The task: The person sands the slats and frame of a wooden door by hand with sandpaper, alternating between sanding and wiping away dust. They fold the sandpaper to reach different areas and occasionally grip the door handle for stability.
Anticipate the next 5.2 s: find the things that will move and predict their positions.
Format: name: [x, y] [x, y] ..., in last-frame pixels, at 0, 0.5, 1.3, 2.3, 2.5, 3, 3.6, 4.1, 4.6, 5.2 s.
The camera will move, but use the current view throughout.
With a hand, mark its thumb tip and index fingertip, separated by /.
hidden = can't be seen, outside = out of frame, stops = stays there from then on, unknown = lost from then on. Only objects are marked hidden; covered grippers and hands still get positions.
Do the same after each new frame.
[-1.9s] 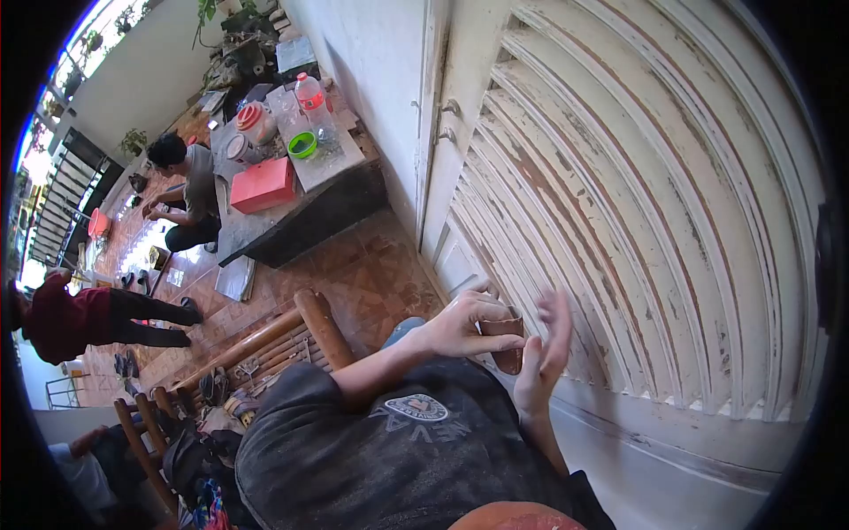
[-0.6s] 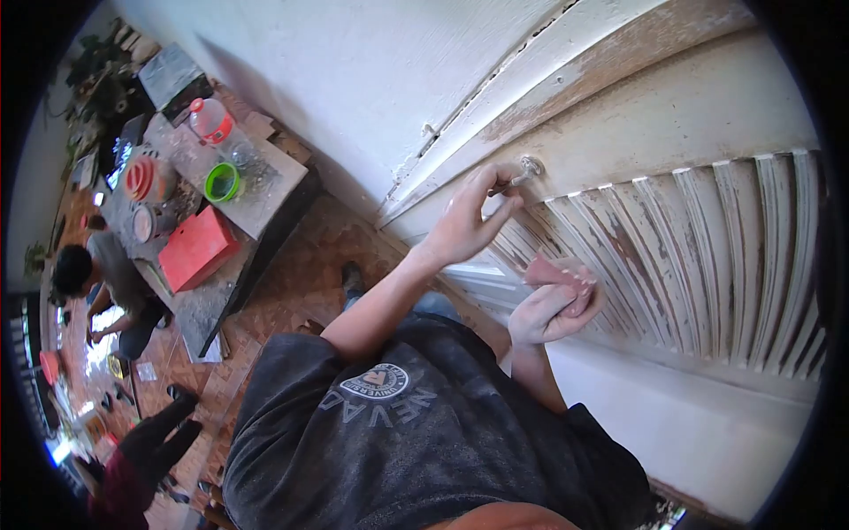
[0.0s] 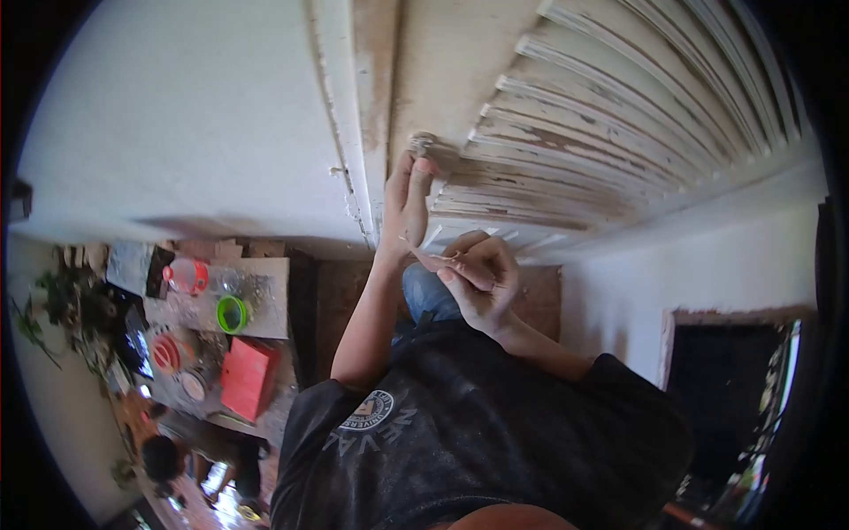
reddish-brown sandpaper sheet: [458, 269] [512, 239] [525, 231] [543, 222] [464, 217] [484, 213] [584, 239] [485, 231] [461, 218] [419, 266]
left hand: [423, 158]/[434, 173] [448, 170]/[433, 171] [448, 179]/[435, 168] [450, 195]/[437, 170] [452, 188]/[441, 170] [453, 189]/[436, 168] [454, 184]/[439, 172] stops
right hand: [448, 259]/[468, 256] [514, 247]/[517, 238] [517, 235]/[525, 217] [529, 215]/[540, 200] [460, 239]/[455, 214] [474, 219]/[464, 199] [564, 237]/[579, 221] [475, 247]/[474, 228] [444, 229]/[441, 209] [418, 273]/[406, 260]

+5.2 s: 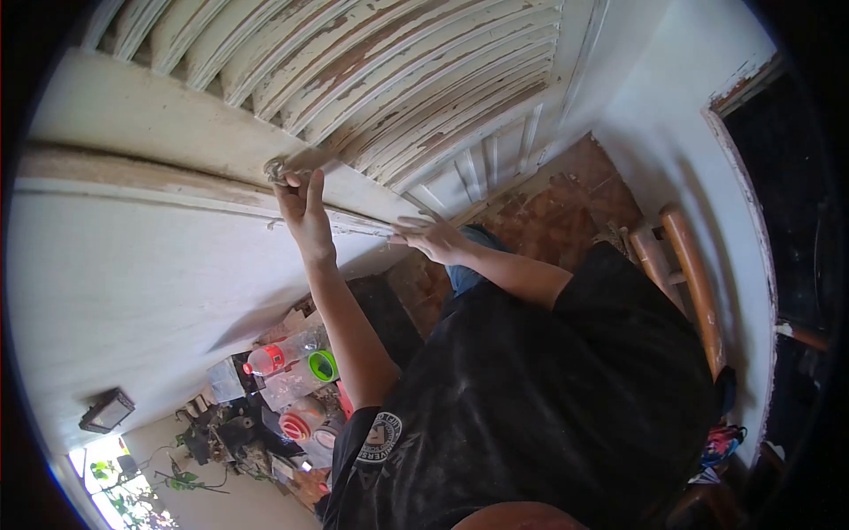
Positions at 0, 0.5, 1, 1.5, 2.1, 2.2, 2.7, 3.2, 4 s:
reddish-brown sandpaper sheet: [409, 235] [523, 153] [493, 127] [424, 173] [483, 140] [501, 122] [509, 121] [523, 113] [567, 87]
left hand: [316, 172]/[299, 179] [316, 170]/[298, 181] [319, 178]/[299, 176] [323, 183]/[290, 171] [322, 184]/[301, 181] [328, 180]/[304, 179] [333, 178]/[305, 177] [335, 182]/[306, 177] [328, 183]/[305, 179]
right hand: [412, 241]/[393, 238] [521, 164]/[522, 155] [486, 124]/[493, 104] [426, 188]/[408, 174] [470, 158]/[466, 140] [482, 131]/[482, 111] [495, 130]/[492, 108] [500, 122]/[505, 101] [566, 106]/[566, 85]

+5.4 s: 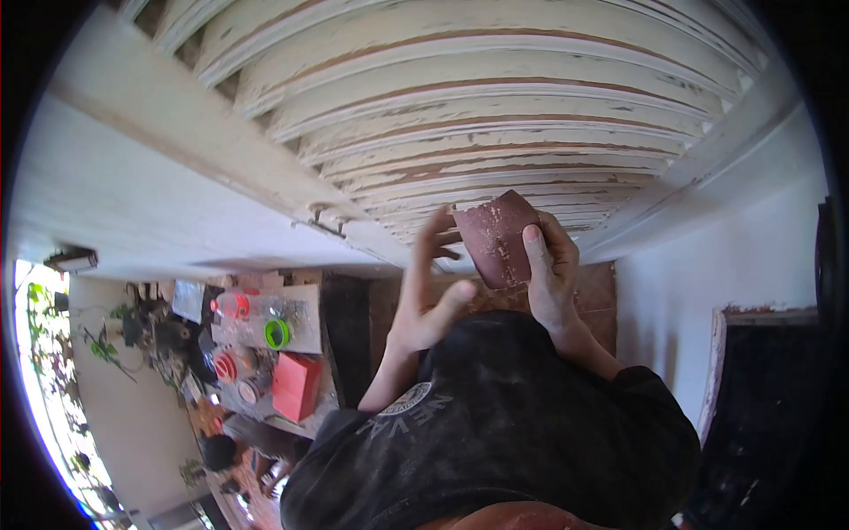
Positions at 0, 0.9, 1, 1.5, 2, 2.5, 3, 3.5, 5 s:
reddish-brown sandpaper sheet: [497, 238] [437, 262] [439, 261] [488, 262] [476, 270] [543, 205] [399, 190] [521, 186] [636, 181]
left hand: [470, 272]/[448, 219] [392, 249]/[398, 240] [392, 250]/[401, 241] [451, 273]/[437, 260] [461, 277]/[438, 256] [358, 272]/[338, 260] [291, 259]/[274, 246] [314, 224]/[242, 189] [312, 203]/[237, 189]
right hand: [528, 229]/[510, 220] [481, 252]/[480, 255] [488, 254]/[486, 254] [496, 256]/[510, 238] [483, 272]/[478, 258] [532, 218]/[541, 176] [375, 207]/[380, 183] [457, 197]/[456, 181] [601, 171]/[595, 158]

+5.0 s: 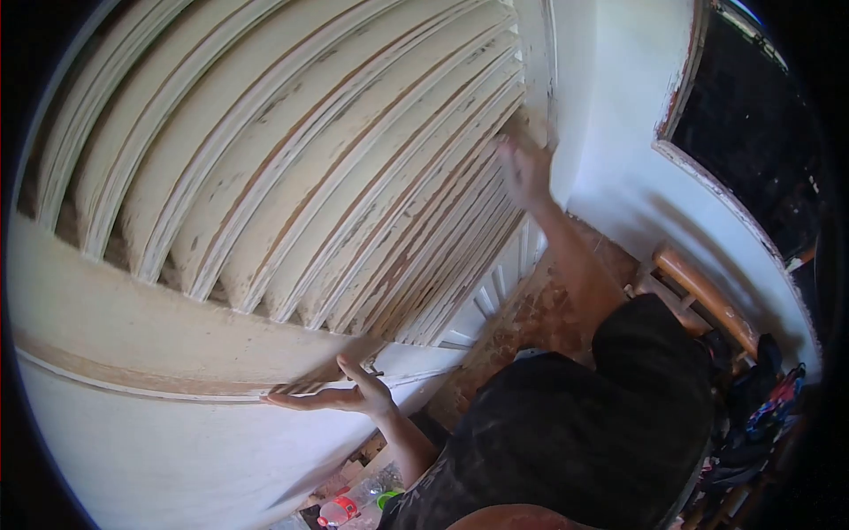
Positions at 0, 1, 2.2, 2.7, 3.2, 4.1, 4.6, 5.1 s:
reddish-brown sandpaper sheet: [517, 136] [458, 206] [491, 162] [440, 232] [506, 152] [538, 241] [459, 130] [451, 158]
left hand: [339, 357]/[270, 393] [319, 383]/[280, 388] [317, 375]/[283, 386] [313, 373]/[284, 384] [311, 377]/[283, 385] [317, 371]/[289, 380] [329, 376]/[290, 383] [328, 374]/[289, 385]
right hand: [493, 155]/[482, 153] [449, 223]/[431, 208] [480, 185]/[473, 160] [455, 221]/[442, 199] [492, 182]/[480, 160] [553, 235]/[545, 228] [456, 163]/[438, 154] [448, 181]/[426, 164]

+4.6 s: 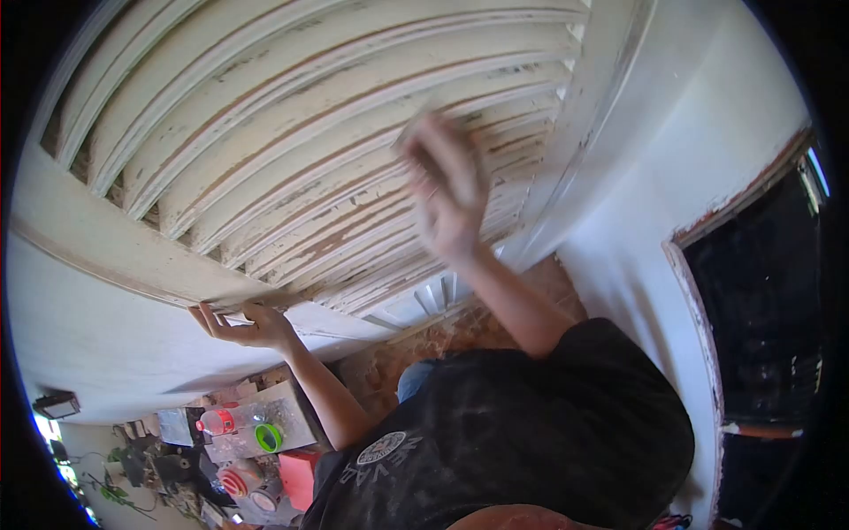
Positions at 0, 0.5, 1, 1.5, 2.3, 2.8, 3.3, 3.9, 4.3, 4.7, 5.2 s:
reddish-brown sandpaper sheet: [435, 146] [424, 166] [458, 142] [513, 126] [380, 128] [318, 168] [366, 144] [337, 166] [415, 122] [335, 154] [389, 133]
right hand: [413, 178]/[402, 161] [408, 188]/[397, 160] [432, 160]/[417, 143] [492, 153]/[483, 130] [326, 156]/[328, 141] [289, 194]/[295, 150] [322, 158]/[327, 128] [304, 176]/[312, 145] [377, 132]/[367, 112] [307, 177]/[304, 153] [351, 154]/[347, 132]

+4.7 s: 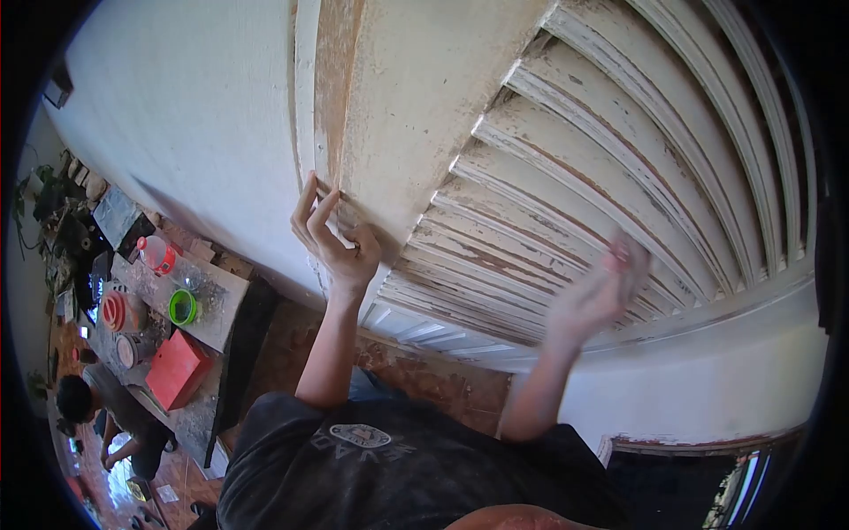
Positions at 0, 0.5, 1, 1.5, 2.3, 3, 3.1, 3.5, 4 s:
reddish-brown sandpaper sheet: [629, 258] [649, 278] [638, 270] [637, 275] [572, 333] [642, 193] [622, 184] [657, 229] [595, 136]
left hand: [343, 228]/[334, 189] [345, 227]/[336, 189] [345, 227]/[341, 191] [347, 225]/[341, 190] [394, 261]/[366, 220] [607, 219]/[670, 193] [598, 213]/[655, 187] [625, 302]/[679, 205] [594, 213]/[581, 80]
right hand: [599, 245]/[598, 220] [623, 261]/[621, 239] [609, 266]/[615, 239] [602, 268]/[598, 246] [619, 324]/[593, 317] [608, 344]/[599, 336] [610, 347]/[601, 340] [580, 342]/[572, 338] [543, 353]/[537, 350]

